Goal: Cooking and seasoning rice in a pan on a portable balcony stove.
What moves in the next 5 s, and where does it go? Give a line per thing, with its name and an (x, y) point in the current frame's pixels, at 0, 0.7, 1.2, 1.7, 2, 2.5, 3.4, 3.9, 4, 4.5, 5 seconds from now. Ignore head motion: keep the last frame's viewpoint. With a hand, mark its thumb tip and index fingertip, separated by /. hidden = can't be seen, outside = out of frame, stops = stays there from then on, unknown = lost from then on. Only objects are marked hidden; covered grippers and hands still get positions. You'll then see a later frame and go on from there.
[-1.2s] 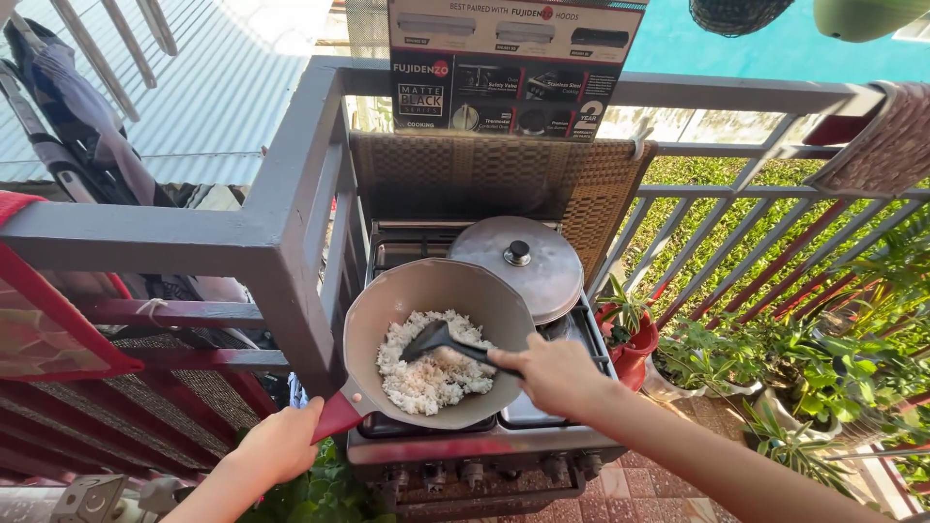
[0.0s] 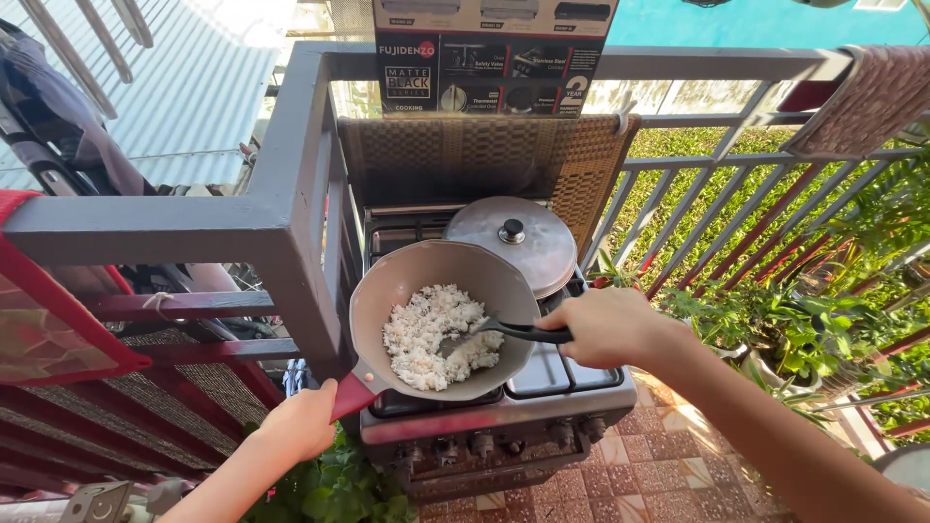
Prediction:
black plastic spatula: (501, 328) (471, 328) (461, 325) (462, 331) (503, 329) (465, 338) (462, 316) (453, 330) (461, 332) (499, 302) (533, 328)
left hand: (327, 426)/(323, 396) (326, 426)/(321, 396) (327, 427)/(322, 395) (326, 427)/(322, 395) (327, 424)/(323, 395) (314, 421)/(317, 395) (332, 420)/(309, 403) (319, 427)/(312, 419) (307, 434)/(308, 424) stops
right hand: (568, 352)/(536, 333) (511, 359)/(500, 331) (516, 350)/(488, 332) (515, 351)/(491, 328) (555, 336)/(525, 314) (506, 378)/(493, 346) (505, 351)/(479, 326) (500, 352)/(472, 338) (511, 371)/(488, 343) (542, 329)/(530, 306) (574, 316)/(587, 332)

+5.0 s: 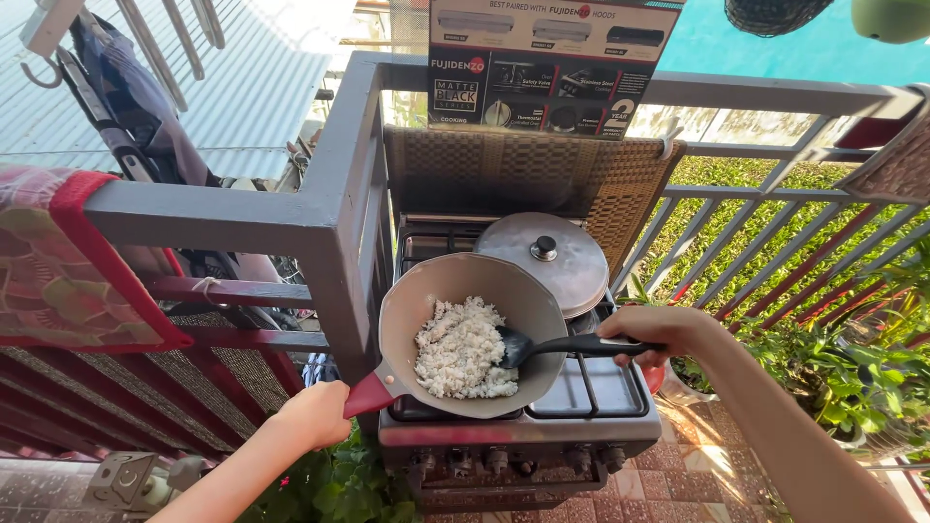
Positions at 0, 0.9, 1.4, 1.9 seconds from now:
black plastic spatula: (559, 344) (514, 362) (512, 363) (491, 345)
right hand: (603, 337)/(615, 354) (566, 395)/(562, 374) (567, 388)/(561, 368) (548, 357)/(534, 352)

